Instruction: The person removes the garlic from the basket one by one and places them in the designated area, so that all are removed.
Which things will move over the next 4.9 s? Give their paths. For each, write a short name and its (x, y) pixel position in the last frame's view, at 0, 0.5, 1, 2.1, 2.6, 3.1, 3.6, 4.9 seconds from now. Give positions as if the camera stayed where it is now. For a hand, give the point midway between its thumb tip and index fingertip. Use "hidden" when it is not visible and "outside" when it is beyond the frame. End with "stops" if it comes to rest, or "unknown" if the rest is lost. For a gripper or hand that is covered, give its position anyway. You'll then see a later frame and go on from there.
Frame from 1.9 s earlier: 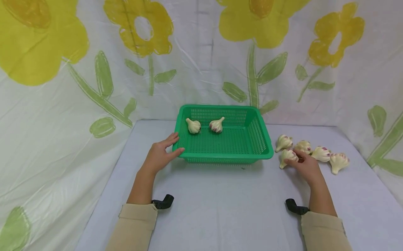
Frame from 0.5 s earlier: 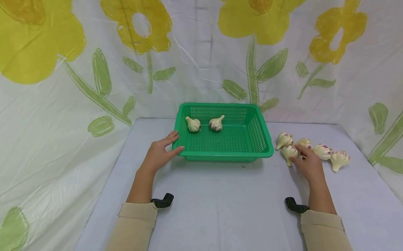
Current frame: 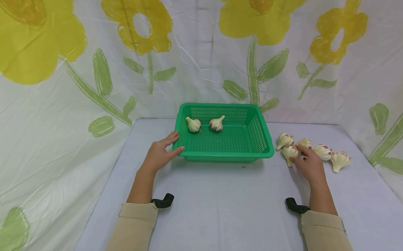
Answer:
right hand: (291, 151) (292, 148) (292, 141) (258, 101) (238, 95) (224, 104) (216, 116) (214, 126)

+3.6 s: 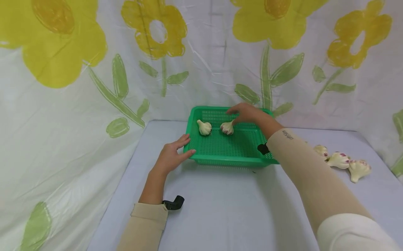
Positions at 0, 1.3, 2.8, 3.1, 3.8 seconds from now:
right hand: (227, 119) (225, 129) (223, 129) (223, 128) (223, 124)

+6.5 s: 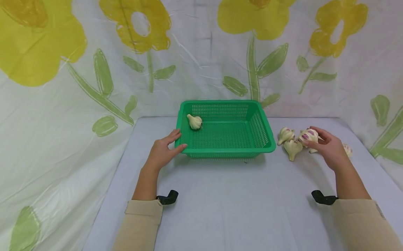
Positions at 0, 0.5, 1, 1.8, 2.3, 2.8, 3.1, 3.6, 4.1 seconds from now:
purple-streaked garlic bulb: (309, 137) (316, 150) (312, 154) stops
right hand: (304, 134) (310, 147) (307, 151) stops

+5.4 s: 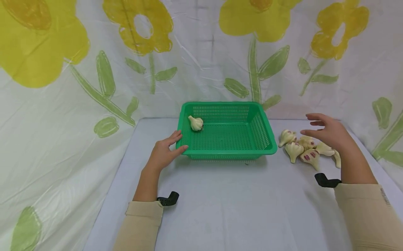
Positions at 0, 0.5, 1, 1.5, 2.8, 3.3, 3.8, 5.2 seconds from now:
right hand: (300, 123) (268, 107) (236, 104) (217, 104) (197, 119) (197, 122) stops

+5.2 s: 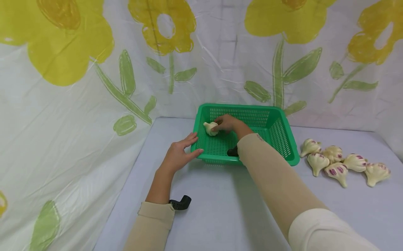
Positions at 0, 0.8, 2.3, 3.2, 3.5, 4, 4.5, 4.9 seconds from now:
cream garlic bulb: (212, 128) (211, 129) (222, 118) (235, 109) (245, 105) (273, 108) (321, 122) (354, 140)
right hand: (211, 126) (207, 127) (217, 115) (230, 107) (239, 104) (268, 105) (317, 118) (347, 135)

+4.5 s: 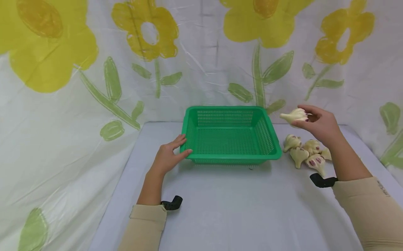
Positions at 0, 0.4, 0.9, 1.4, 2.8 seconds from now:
cream garlic bulb: (297, 117) (325, 132) (338, 152) (343, 167) (335, 172)
right hand: (293, 115) (320, 129) (335, 149) (346, 164) (341, 169)

